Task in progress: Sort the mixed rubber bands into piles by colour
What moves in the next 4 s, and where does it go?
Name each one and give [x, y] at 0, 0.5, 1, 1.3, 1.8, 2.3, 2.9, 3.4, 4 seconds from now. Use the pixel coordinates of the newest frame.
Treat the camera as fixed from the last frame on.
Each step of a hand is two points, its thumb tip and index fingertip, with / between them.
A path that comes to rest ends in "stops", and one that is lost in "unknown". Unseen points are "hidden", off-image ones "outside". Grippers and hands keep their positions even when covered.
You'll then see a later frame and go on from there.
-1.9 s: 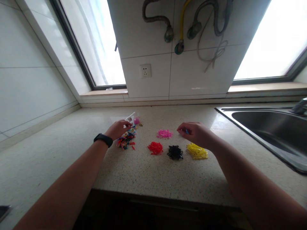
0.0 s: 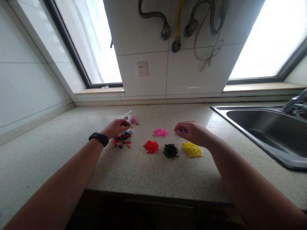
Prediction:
yellow rubber band: hidden hidden hidden hidden [134, 124] [152, 123] [167, 131] [168, 132] [168, 130]
yellow rubber band: hidden hidden hidden hidden [134, 125] [152, 123] [169, 132] [170, 133] [177, 126]
left hand: [130, 127]/[130, 127] [129, 128]/[131, 127] [129, 127]/[132, 127] [130, 126]/[132, 127] [133, 123]/[135, 122] [149, 122]/[154, 120] [165, 131]/[168, 128] [167, 132]/[168, 127] [167, 128]/[166, 125]
right hand: [177, 132]/[176, 132] [177, 132]/[176, 133] [177, 132]/[176, 133] [177, 133]/[176, 133] [177, 132]/[176, 133] [173, 132]/[172, 133] [168, 137]/[168, 135] [171, 136]/[173, 136] [176, 131]/[177, 130]

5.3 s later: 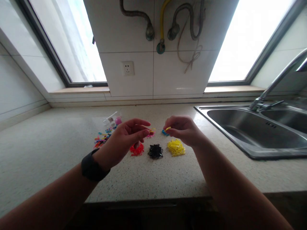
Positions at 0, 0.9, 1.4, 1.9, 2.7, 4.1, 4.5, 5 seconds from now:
yellow rubber band: [151, 131] [182, 145] hidden hidden hidden hidden hidden hidden
yellow rubber band: [168, 128] [176, 112] [178, 111] [178, 113] [175, 130] hidden hidden hidden
left hand: [150, 132]/[149, 126] [181, 142]/[182, 144] [178, 140]/[181, 142] [120, 118]/[123, 115] [123, 121]/[124, 118] [107, 112]/[113, 112] [111, 114]/[115, 115] [113, 133]/[115, 132]
right hand: [165, 132]/[165, 130] [174, 114]/[176, 114] [176, 113]/[176, 113] [177, 116]/[176, 116] [177, 133]/[176, 133] [159, 133]/[162, 138] [159, 132]/[166, 138] [160, 133]/[169, 138]

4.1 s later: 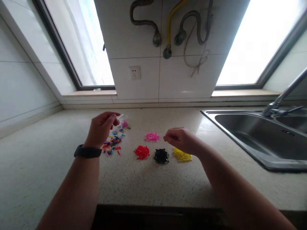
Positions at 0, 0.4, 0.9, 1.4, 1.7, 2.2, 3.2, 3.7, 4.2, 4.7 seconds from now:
black rubber band: hidden hidden hidden [119, 140] [120, 139] [117, 132] [133, 128] [151, 135] [155, 135] [156, 138]
left hand: [116, 116]/[120, 115] [118, 118]/[123, 118] [120, 135]/[121, 134] [118, 140]/[118, 141] [118, 138]/[116, 140] [116, 132]/[117, 134] [130, 128]/[134, 128] [149, 133]/[151, 133] [151, 136]/[153, 134] [153, 138]/[152, 137]
right hand: [165, 138]/[168, 143] [165, 137]/[172, 143] [166, 138]/[175, 143] stops

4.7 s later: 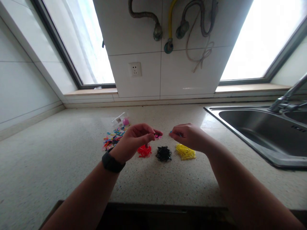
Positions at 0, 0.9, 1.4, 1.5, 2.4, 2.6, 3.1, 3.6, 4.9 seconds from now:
black rubber band: [158, 135] [160, 134] [163, 150] [164, 151] [165, 153] hidden hidden hidden hidden
left hand: [155, 136]/[154, 135] [158, 140]/[162, 138] [161, 152]/[162, 152] [161, 152]/[164, 151] [164, 155]/[165, 153] [164, 156]/[165, 153] [162, 169]/[165, 153] [158, 162]/[162, 148] [108, 115]/[110, 119]

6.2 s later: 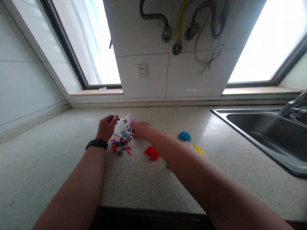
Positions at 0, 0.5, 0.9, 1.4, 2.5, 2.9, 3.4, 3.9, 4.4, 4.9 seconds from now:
blue rubber band: [131, 132] [151, 131] [188, 121] [187, 125] [192, 126] [189, 131] [189, 136] hidden hidden hidden
left hand: [118, 117]/[120, 121] [120, 118]/[121, 121] [121, 119]/[122, 122] [122, 120]/[122, 123] [123, 120]/[123, 123] [123, 120]/[123, 123] [123, 120]/[123, 123] [126, 122]/[127, 126] [130, 134]/[129, 135] [129, 136]/[128, 136]
right hand: [134, 134]/[134, 132] [155, 133]/[154, 133] [191, 124]/[192, 129] [190, 126]/[189, 131] [196, 128]/[195, 129] [192, 131]/[192, 133] [192, 138]/[192, 139] [191, 135]/[192, 137] stops

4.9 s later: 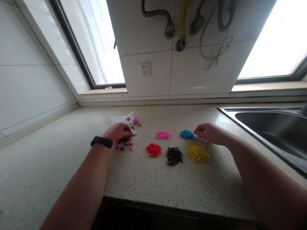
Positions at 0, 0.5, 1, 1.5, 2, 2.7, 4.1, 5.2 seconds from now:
blue rubber band: [131, 132] [135, 128] [155, 129] [162, 133] [163, 135] [175, 137] hidden hidden
left hand: [131, 133]/[131, 134] [135, 129]/[134, 131] [155, 129]/[154, 130] [161, 136]/[160, 131] [161, 138]/[159, 132] [172, 138]/[172, 135] [140, 118]/[141, 120] [121, 117]/[123, 121]
right hand: [194, 133]/[196, 136] [194, 132]/[196, 135] [194, 132]/[195, 135] [193, 131]/[194, 133] [194, 132]/[193, 134] [194, 128]/[194, 130] [195, 128]/[195, 130] [178, 126]/[178, 128]

